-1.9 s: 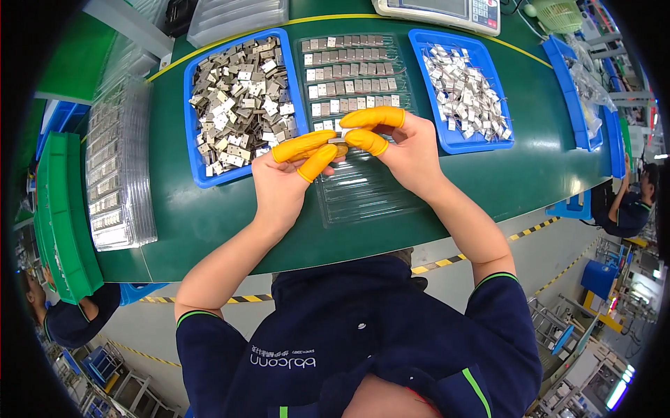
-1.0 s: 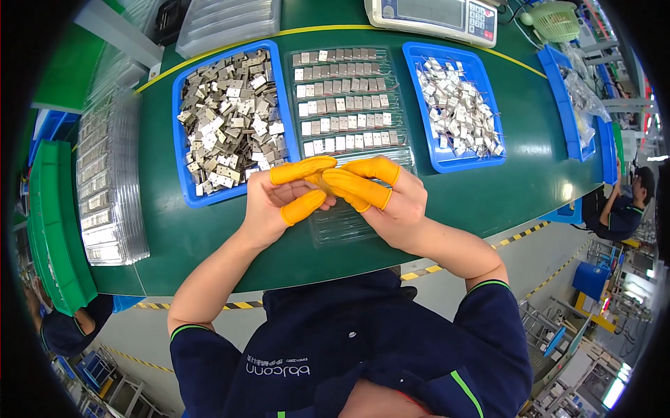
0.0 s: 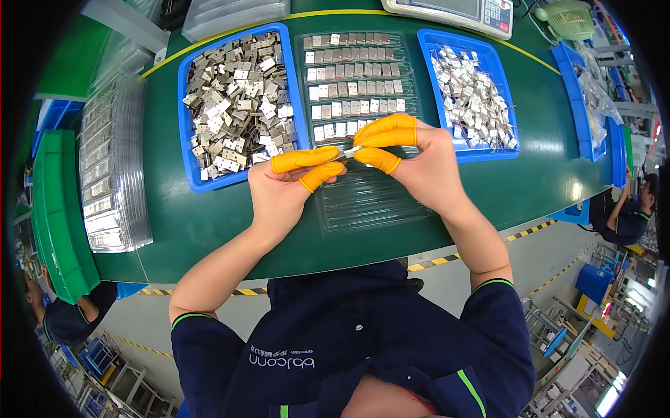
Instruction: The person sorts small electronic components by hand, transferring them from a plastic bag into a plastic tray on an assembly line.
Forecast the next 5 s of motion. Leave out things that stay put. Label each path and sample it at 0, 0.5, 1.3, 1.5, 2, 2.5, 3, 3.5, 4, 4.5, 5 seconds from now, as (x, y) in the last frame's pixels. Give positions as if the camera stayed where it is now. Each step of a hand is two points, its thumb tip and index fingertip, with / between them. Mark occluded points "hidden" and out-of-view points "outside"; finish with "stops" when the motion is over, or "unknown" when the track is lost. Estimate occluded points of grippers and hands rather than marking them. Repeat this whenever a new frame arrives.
metal connector shell: (340, 155) (351, 187) (338, 170) (335, 165) (327, 155) (327, 155) (327, 155) (327, 155) hidden hidden hidden
white wired connector insert: (351, 153) (362, 188) hidden hidden hidden hidden hidden hidden hidden hidden hidden
metal connector shell: hidden hidden hidden hidden hidden hidden (302, 109) (322, 128) (335, 142) (346, 158) (345, 171)
white wired connector insert: hidden hidden hidden hidden hidden hidden (468, 69) (345, 131) (346, 143) (351, 158) (348, 174)
left hand: (328, 167)/(331, 151) (336, 189)/(344, 173) (337, 241)/(343, 224) (338, 242)/(344, 227) (267, 159)/(262, 142) (275, 135)/(270, 124) (294, 122)/(293, 100) (313, 143)/(311, 121) (319, 154)/(320, 136) (330, 168)/(331, 152) (335, 180)/(338, 164)
right hand: (365, 158)/(365, 140) (367, 202)/(351, 164) (344, 163)/(341, 154) (341, 168)/(334, 160) (436, 95)/(438, 78) (469, 96)/(474, 87) (469, 77)/(474, 65) (354, 139)/(348, 119) (358, 148)/(354, 131) (360, 161)/(353, 143) (350, 175)/(343, 162)

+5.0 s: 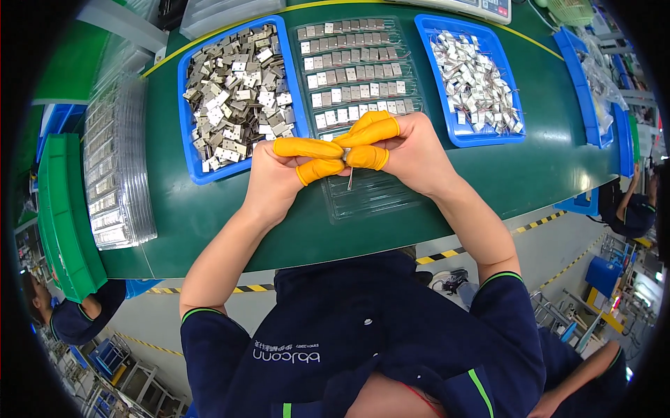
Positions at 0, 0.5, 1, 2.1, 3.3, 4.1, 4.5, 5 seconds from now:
metal connector shell: (345, 156) (336, 150) (327, 144) hidden hidden hidden hidden hidden
left hand: (335, 165)/(338, 150) (330, 150)/(331, 152) (319, 140)/(326, 145) (256, 190)/(268, 187) (256, 194)/(268, 191) stops
right hand: (350, 160)/(342, 147) (341, 166)/(337, 135) (344, 156)/(345, 135) (354, 139)/(351, 127) (355, 143)/(352, 131) (357, 143)/(352, 131) (357, 141)/(353, 131) (358, 139)/(354, 125)

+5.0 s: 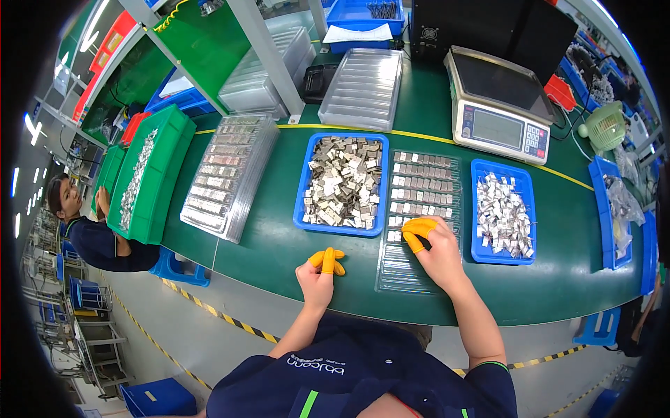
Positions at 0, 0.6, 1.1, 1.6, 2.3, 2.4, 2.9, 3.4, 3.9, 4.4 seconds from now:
metal connector shell: hidden hidden hidden hidden hidden hidden hidden hidden (373, 192) (390, 216)
white wired connector insert: hidden hidden hidden hidden hidden hidden hidden hidden (468, 196) (398, 221)
left hand: (331, 252)/(339, 256) (313, 175)/(310, 155) (330, 103)/(331, 88) (332, 174)/(333, 160) (351, 179)/(350, 167) (349, 177)/(350, 165) (349, 181)/(345, 167) (346, 179)/(345, 170) (366, 196)/(369, 181) (384, 222)/(384, 212)
right hand: (411, 239)/(411, 229) (400, 234)/(403, 226) (440, 202)/(443, 203) (486, 204)/(490, 197) (509, 207)/(515, 198) (516, 202)/(519, 190) (497, 193)/(506, 185) (501, 196)/(507, 188) (473, 200)/(475, 184) (406, 230)/(406, 216)

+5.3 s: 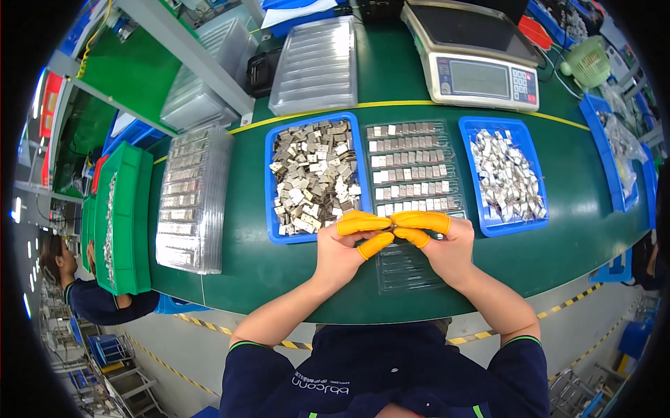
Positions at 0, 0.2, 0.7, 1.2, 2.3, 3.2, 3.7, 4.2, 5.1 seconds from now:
metal connector shell: (390, 225) (390, 222) (379, 215) (389, 225) (399, 255) (392, 238) (399, 225) stops
white wired connector insert: (396, 225) (396, 220) (396, 207) (397, 223) (405, 257) hidden hidden hidden hidden
left hand: (385, 238)/(384, 221) (381, 235)/(378, 218) (373, 224)/(371, 212) (380, 235)/(379, 220) (390, 256)/(397, 247) (386, 234)/(391, 243) (355, 223)/(366, 217) (334, 195)/(327, 177) (354, 197)/(352, 182)
right hand: (401, 235)/(400, 218) (405, 226)/(401, 211) (405, 215)/(405, 201) (408, 228)/(409, 211) (404, 261)/(405, 243) (410, 241)/(406, 231) (415, 231)/(415, 221) (498, 176)/(505, 162) (509, 161)/(505, 146)

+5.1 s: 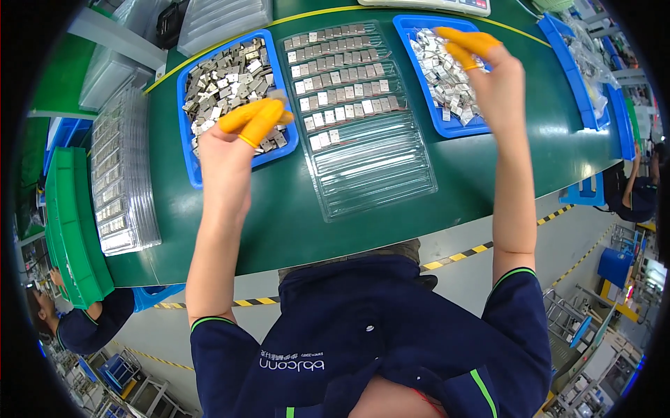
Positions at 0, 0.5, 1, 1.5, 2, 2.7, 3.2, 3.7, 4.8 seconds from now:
metal connector shell: (277, 97) (300, 110) (323, 124) (322, 124) (329, 127) (353, 156) hidden hidden (344, 137)
white wired connector insert: (441, 41) (394, 74) (336, 123) (337, 124) (343, 126) (360, 160) hidden hidden hidden
left hand: (270, 113)/(268, 99) (323, 140)/(320, 126) (320, 139)/(321, 121) (314, 136)/(315, 122) (326, 145)/(321, 130) (347, 165)/(351, 163) (290, 152)/(289, 138) (332, 183)/(343, 143) (230, 113)/(224, 102)
right hand: (461, 56)/(454, 39) (356, 133)/(330, 116) (350, 124)/(350, 108) (351, 125)/(352, 109) (347, 134)/(351, 115) (353, 179)/(342, 145) (382, 121)/(372, 100) (368, 142)/(362, 132) (457, 57)/(462, 43)

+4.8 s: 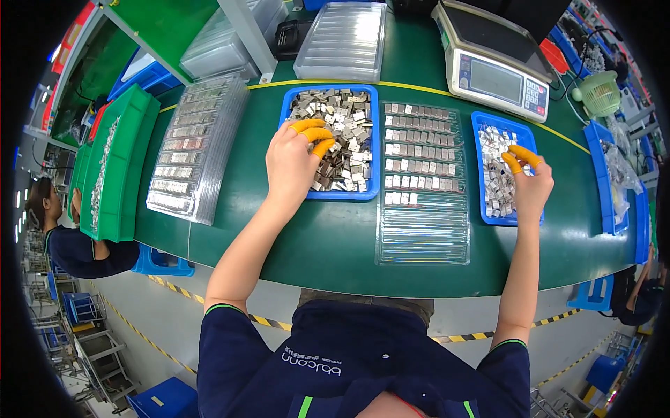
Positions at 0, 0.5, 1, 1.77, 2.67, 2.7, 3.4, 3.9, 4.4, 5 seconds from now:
metal connector shell: hidden hidden (331, 116) (408, 181) (412, 194) (413, 193) (413, 211) (424, 200) stops
white wired connector insert: hidden hidden (494, 148) (418, 180) (418, 188) (419, 190) (417, 213) hidden hidden hidden
left hand: (328, 143)/(326, 132) (322, 137)/(316, 122) (327, 123)/(325, 114) (397, 193)/(399, 179) (400, 201)/(402, 186) (401, 202)/(403, 186) (402, 211)/(405, 199) (356, 160)/(359, 144) (352, 171)/(357, 158) (348, 151)/(345, 126)
right hand: (512, 157)/(519, 146) (518, 151)/(525, 139) (495, 159)/(500, 145) (428, 188)/(426, 171) (425, 193)/(426, 182) (425, 193)/(426, 183) (414, 219)/(413, 202) (436, 209)/(438, 202) (489, 178)/(497, 166) (512, 164)/(516, 158)

